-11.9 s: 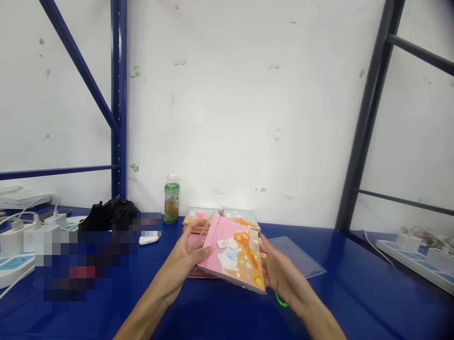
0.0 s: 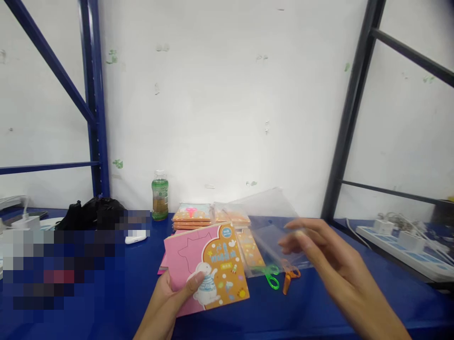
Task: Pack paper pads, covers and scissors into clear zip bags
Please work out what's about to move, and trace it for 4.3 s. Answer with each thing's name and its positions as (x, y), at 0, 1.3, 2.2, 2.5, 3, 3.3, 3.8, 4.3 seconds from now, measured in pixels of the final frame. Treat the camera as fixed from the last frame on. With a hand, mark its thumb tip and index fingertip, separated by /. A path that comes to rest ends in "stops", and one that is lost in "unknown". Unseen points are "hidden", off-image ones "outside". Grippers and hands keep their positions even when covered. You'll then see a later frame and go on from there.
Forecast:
green plastic scissors: (268, 274) (268, 274) (268, 274) (269, 272) (270, 271) (271, 275) (281, 237) (247, 263)
pink paper pad with star outline: (204, 268) (198, 267) (233, 221) (222, 276) stops
yellow rabbit cover: (221, 267) (216, 265) (228, 239) (221, 291) stops
clear zip bag: (261, 230) (251, 248) (228, 260) (222, 276) stops
left hand: (207, 268)/(203, 253) (198, 266)/(190, 249) (209, 236)/(189, 205) (214, 239)/(208, 227) (214, 239)/(214, 237) (215, 242)/(214, 238) (215, 244)/(214, 236) (215, 250)/(215, 238)
right hand: (295, 235)/(283, 232) (275, 245)/(264, 243) (245, 237)/(235, 234) (236, 252)/(224, 245) (273, 278)/(275, 268) (275, 289)/(277, 274) (290, 232)/(286, 231) (263, 254)/(240, 247)

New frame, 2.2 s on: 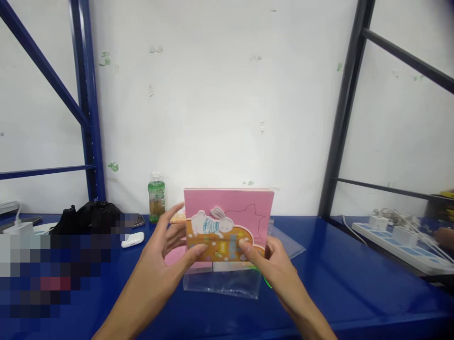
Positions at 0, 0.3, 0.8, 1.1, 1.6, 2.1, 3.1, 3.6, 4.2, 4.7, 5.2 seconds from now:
green plastic scissors: (267, 282) (267, 276) (267, 271) (268, 275) (276, 236) (240, 264) (223, 294) (224, 293) (222, 292) (247, 265) (229, 212)
pink paper pad with star outline: (228, 222) (217, 278) (218, 279) (218, 280) (218, 279) (217, 280) (216, 283) (216, 281) (214, 281) (242, 257) (227, 212)
yellow rabbit cover: (223, 241) (216, 293) (216, 293) (216, 294) (216, 294) (215, 296) (213, 296) (213, 295) (212, 294) (240, 270) (227, 215)
clear zip bag: (223, 262) (217, 278) (218, 277) (219, 278) (218, 277) (217, 278) (216, 280) (216, 279) (214, 279) (242, 255) (227, 211)
left hand: (204, 238)/(184, 207) (209, 241)/(204, 229) (209, 241)/(210, 239) (210, 243)/(210, 239) (210, 246)/(210, 238) (210, 251)/(211, 239) (198, 256)/(199, 251) (200, 261)/(180, 275) (198, 255)/(174, 269) (184, 234)/(168, 246) (180, 245)/(171, 256)
right hand: (240, 238)/(231, 235) (230, 254)/(220, 247) (270, 278)/(272, 268) (272, 289)/(275, 274) (285, 232)/(281, 230) (258, 254)/(235, 248) (244, 256)/(241, 244) (245, 256)/(260, 265) (240, 248)/(242, 257) (253, 216)/(258, 228) (236, 200)/(238, 199)

